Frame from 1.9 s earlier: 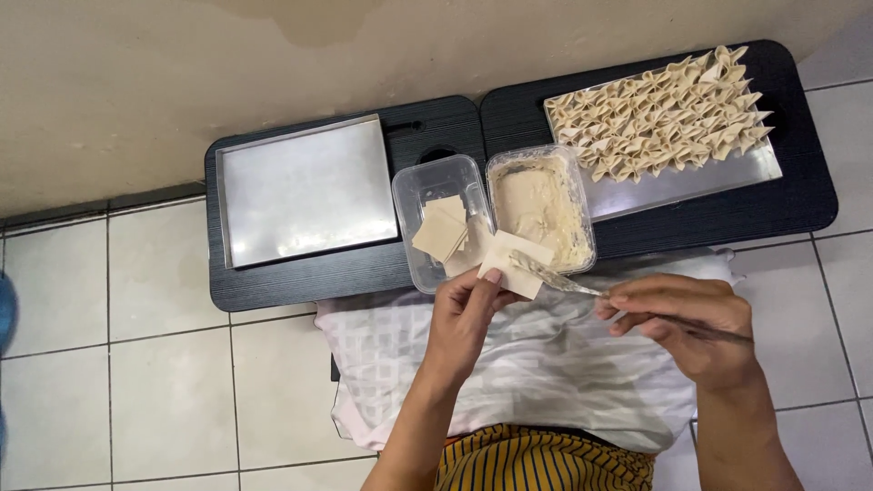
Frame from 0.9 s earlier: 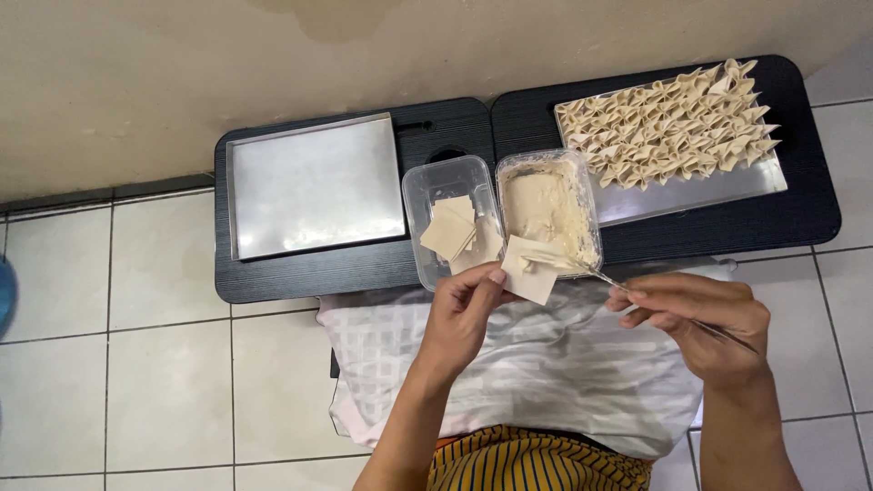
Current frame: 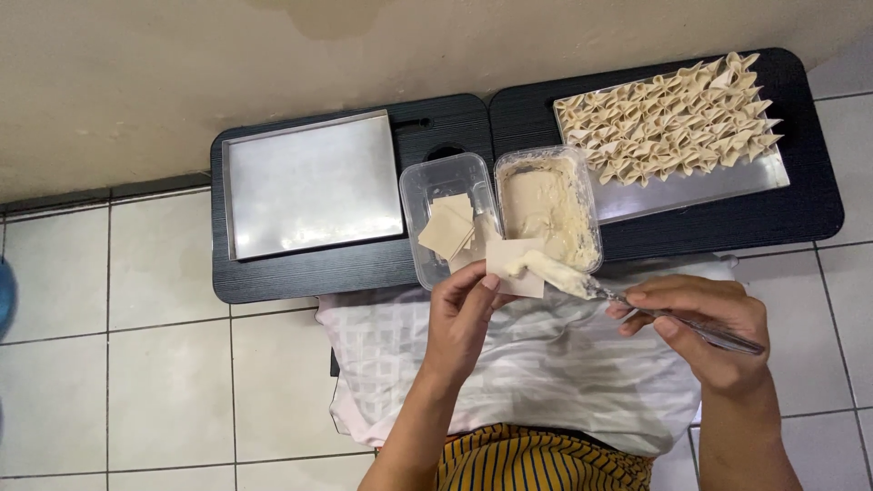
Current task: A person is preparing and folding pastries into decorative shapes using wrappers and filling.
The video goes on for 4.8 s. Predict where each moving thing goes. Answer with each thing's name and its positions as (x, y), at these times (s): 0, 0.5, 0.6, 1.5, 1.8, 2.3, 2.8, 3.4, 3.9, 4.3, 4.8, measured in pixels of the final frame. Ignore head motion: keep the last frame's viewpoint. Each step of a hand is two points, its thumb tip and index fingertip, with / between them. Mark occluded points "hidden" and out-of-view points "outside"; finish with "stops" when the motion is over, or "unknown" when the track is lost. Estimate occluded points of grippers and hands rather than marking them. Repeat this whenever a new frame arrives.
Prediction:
metal fork: (634, 303) (644, 306) (651, 304) (630, 307) (630, 304) (641, 298) (652, 289) (636, 297) (647, 303) (644, 305) (637, 309)
left hand: (492, 281)/(510, 263) (493, 272)/(507, 297) (488, 271)/(512, 285) (489, 272)/(509, 290) (497, 279)/(520, 284) (483, 272)/(511, 268) (488, 260)/(510, 282) (487, 259)/(513, 263) (482, 260)/(511, 262) (481, 266)/(490, 300) (483, 271)/(510, 275)
right hand: (657, 328)/(638, 300) (657, 316)/(641, 307) (658, 317)/(643, 308) (648, 331)/(625, 317) (643, 330)/(630, 307) (662, 317)/(650, 302) (668, 305)/(653, 287) (650, 318)/(638, 292) (671, 334)/(665, 311) (659, 335)/(650, 301) (648, 332)/(641, 303)

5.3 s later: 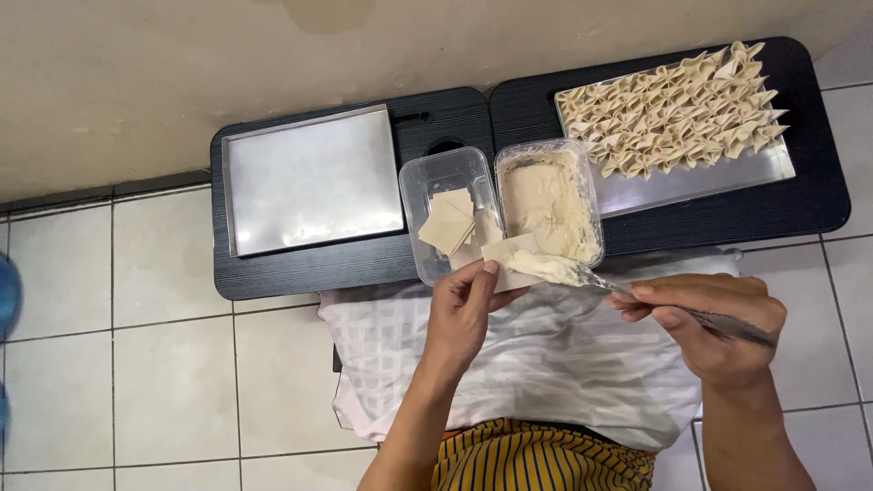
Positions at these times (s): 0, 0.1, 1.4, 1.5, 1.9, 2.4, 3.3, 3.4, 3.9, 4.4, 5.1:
metal fork: (638, 296) (638, 296) (616, 223) (624, 221) (625, 217) (639, 215) (635, 216) (639, 214) (658, 211) (644, 208) (690, 204)
left hand: (492, 264)/(509, 288) (490, 264)/(506, 292) (477, 256)/(499, 255) (477, 256)/(498, 253) (477, 256)/(498, 250) (475, 260)/(496, 252) (477, 263)/(502, 265) (476, 263)/(501, 264) (480, 263)/(504, 263) stops
right hand: (651, 319)/(644, 290) (654, 318)/(646, 291) (620, 215)/(609, 230) (630, 206)/(614, 225) (650, 203)/(629, 210) (673, 200)/(651, 209) (685, 193)/(654, 209) (688, 193)/(659, 207) (699, 206)/(666, 204) (674, 200)/(647, 201) (735, 191)/(713, 187)

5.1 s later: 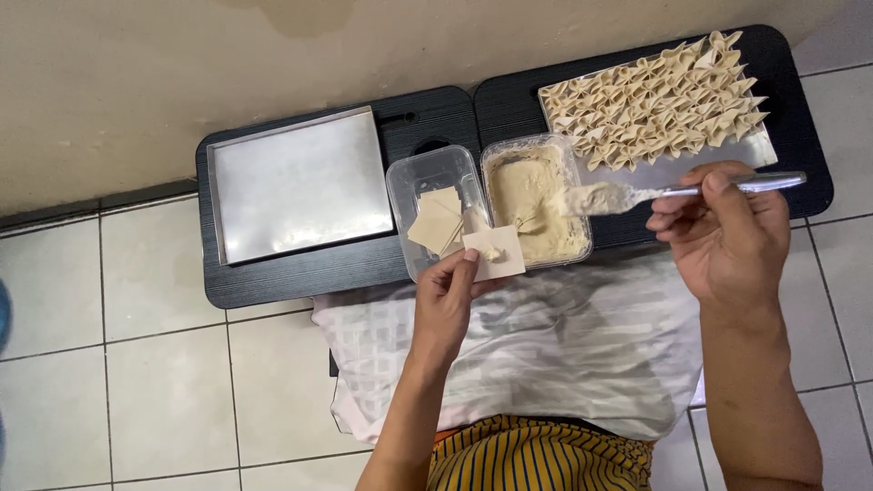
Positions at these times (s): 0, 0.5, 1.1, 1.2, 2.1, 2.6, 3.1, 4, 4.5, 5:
square pastry wrapper with filling: (494, 254) (491, 253) (485, 248) (481, 247) (471, 234) (477, 248) (475, 245) (474, 244) (471, 244) (481, 246)
metal fork: (671, 192) (613, 235) (600, 268) (600, 270) (585, 272) (593, 274) (580, 276) (592, 281) (588, 285) (599, 281)
left hand: (472, 254)/(497, 258) (470, 255)/(492, 279) (463, 254)/(490, 258) (458, 253)/(486, 254) (467, 264)/(479, 240) (461, 260)/(485, 256) (460, 259)/(487, 259) (457, 258)/(487, 273) (459, 264)/(489, 262) (467, 274)/(491, 257)
right hand: (715, 178)/(694, 175) (635, 226)/(621, 224) (616, 285)/(602, 270) (615, 291)/(601, 271) (605, 290)/(588, 269) (609, 308)/(591, 289) (599, 303)/(590, 284) (608, 312)/(595, 289) (604, 312)/(588, 286) (613, 305)/(601, 288)

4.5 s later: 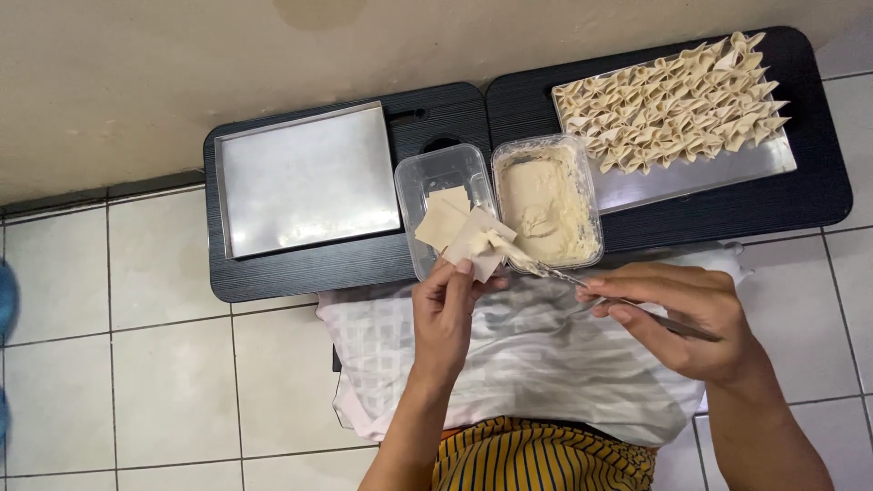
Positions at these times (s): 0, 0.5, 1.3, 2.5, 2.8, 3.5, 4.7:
left hand: (466, 264)/(496, 263) (474, 275)/(499, 258) (461, 268)/(484, 279) (458, 263)/(488, 258) (466, 269)/(485, 286) (459, 268)/(490, 268) (462, 253)/(485, 266)
right hand: (613, 316)/(598, 289) (623, 309)/(611, 292) (628, 325)/(603, 304) (632, 316)/(608, 299) (619, 325)/(603, 305) (623, 317)/(615, 302) (624, 308)/(607, 291)

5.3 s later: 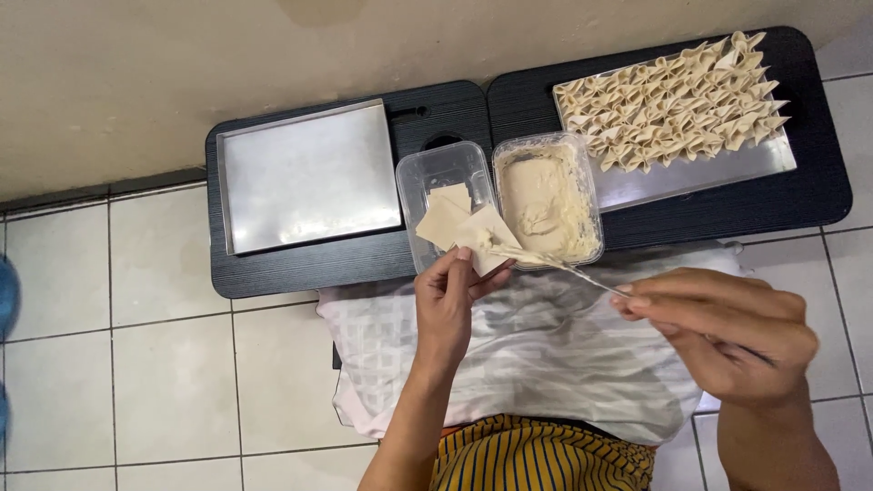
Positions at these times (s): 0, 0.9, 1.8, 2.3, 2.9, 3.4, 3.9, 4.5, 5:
square pastry wrapper with filling: (486, 241) (483, 250) (508, 258) (514, 274) (513, 274) (514, 282) (515, 286) (512, 281) (524, 275)
metal fork: (625, 293) (585, 244) (567, 222) stops
left hand: (465, 251)/(481, 279) (458, 257)/(484, 277) (480, 276)/(502, 260) (522, 290)/(522, 265) (524, 292)/(518, 277) (528, 290)/(523, 272) (530, 291)/(530, 277) (522, 286)/(525, 277) (526, 288)/(529, 268)
right hand: (649, 321)/(641, 311) (589, 294)/(574, 246) (537, 273)/(535, 273) (543, 274)/(542, 272) (543, 277)/(540, 275) (543, 280)/(544, 280) (542, 282)/(543, 282) (532, 274)/(532, 272) (541, 261)/(540, 266)

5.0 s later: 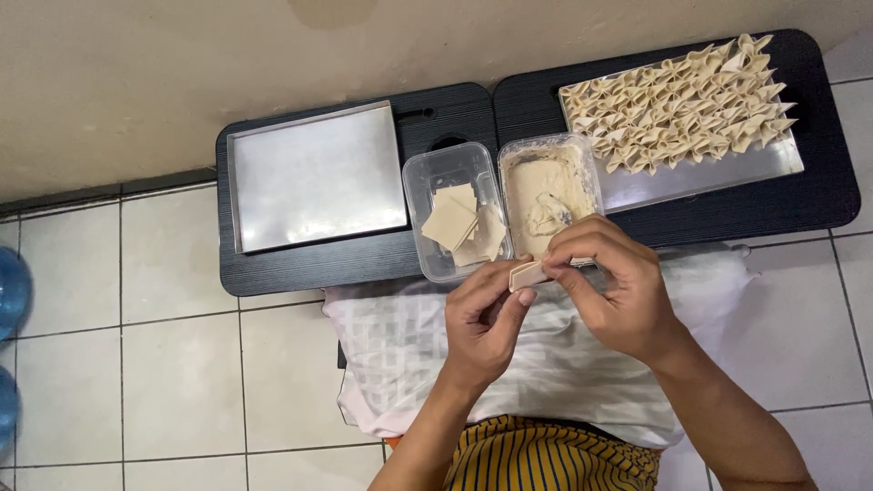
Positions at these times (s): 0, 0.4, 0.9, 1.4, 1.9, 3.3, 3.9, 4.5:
square pastry wrapper with filling: (529, 276) (537, 276) (532, 284) (539, 291) (534, 285) (509, 263) (507, 267) (517, 272)
left hand: (531, 289)/(535, 269) (534, 294)/(540, 274) (525, 290)/(538, 288) (539, 296)/(537, 291) (528, 289)/(525, 289) (509, 274)/(504, 266) (511, 277)/(505, 266) (515, 286)/(509, 277)
right hand: (546, 262)/(545, 266) (549, 266)/(551, 247) (548, 273)/(550, 252) (548, 289)/(549, 274) (541, 280)/(549, 270) (535, 276)/(525, 286) (537, 278)/(519, 291) (534, 271)/(540, 273)

